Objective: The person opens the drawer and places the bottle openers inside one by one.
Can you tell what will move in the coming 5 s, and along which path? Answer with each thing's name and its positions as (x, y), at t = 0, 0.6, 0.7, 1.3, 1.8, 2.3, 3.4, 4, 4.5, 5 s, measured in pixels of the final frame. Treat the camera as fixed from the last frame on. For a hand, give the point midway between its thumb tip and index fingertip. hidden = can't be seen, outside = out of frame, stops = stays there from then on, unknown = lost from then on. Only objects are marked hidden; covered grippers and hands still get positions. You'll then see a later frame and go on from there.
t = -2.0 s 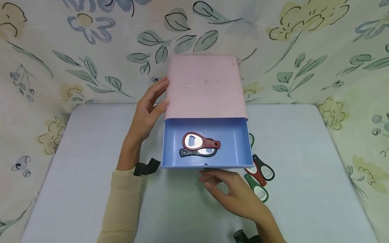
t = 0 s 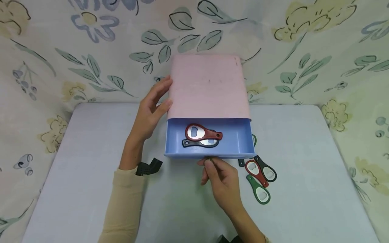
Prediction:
blue plastic drawer: (210, 138) (210, 132) (210, 130) (209, 123) stops
purple plastic drawer: hidden hidden hidden (205, 135) (205, 135) (205, 135) (206, 135) (206, 135) (206, 138) (206, 143)
right hand: (203, 165) (202, 146) (202, 143) (201, 130) (199, 132) (203, 138) (201, 141) (200, 143) (202, 152) (202, 162)

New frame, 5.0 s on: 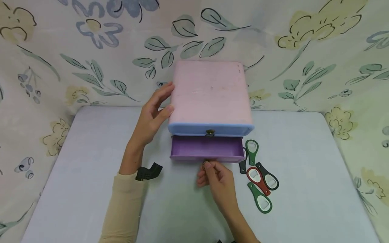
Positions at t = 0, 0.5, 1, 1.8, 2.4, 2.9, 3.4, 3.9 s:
purple plastic drawer: (207, 149) (208, 154) (208, 156) stops
right hand: (203, 168) (203, 179) (205, 184) (212, 187) (234, 190) (247, 193) (254, 198) (258, 200)

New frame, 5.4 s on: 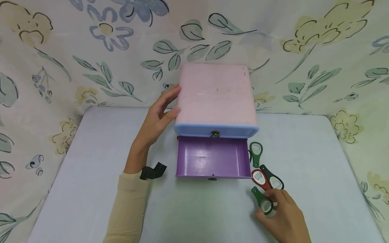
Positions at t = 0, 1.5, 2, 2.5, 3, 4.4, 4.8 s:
green bottle opener: (263, 201) (252, 165) (244, 158) (235, 153) (220, 156) (212, 157) (212, 157)
right hand: (263, 205) (256, 171) (248, 163) (240, 156) (227, 158) (250, 163) (258, 164)

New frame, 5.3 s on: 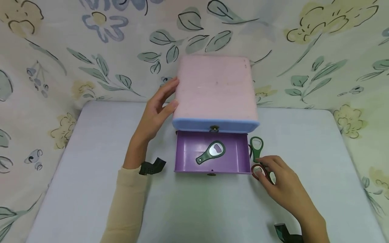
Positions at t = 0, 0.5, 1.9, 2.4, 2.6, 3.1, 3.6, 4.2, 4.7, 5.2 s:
red bottle opener: (261, 175) (261, 175) (264, 178) (264, 179) (263, 180) (264, 179) (267, 175) (270, 174) (272, 169) (269, 163)
right hand: (258, 169) (254, 174) (261, 177) (262, 177) (261, 180) (259, 178) (260, 174) (263, 173) (265, 168) (260, 162)

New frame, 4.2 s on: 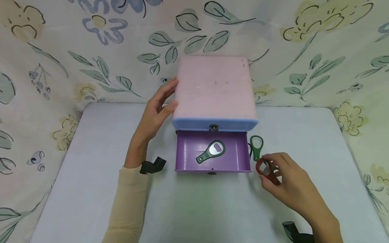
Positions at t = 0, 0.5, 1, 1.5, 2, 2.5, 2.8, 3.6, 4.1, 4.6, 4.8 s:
red bottle opener: (267, 171) (269, 165) (266, 160) (253, 153) (239, 152) (224, 152) (217, 151) (195, 155) (196, 152) stops
right hand: (263, 171) (264, 166) (259, 160) (248, 157) (234, 157) (220, 156) (213, 157) (191, 158) (195, 155) (204, 159) (206, 160)

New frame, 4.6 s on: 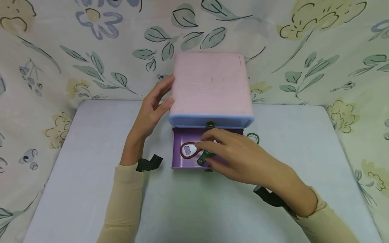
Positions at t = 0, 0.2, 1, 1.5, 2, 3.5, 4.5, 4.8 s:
right hand: (201, 156) (203, 157) (211, 167) (214, 180) (213, 186) (206, 182) (204, 173) (204, 168)

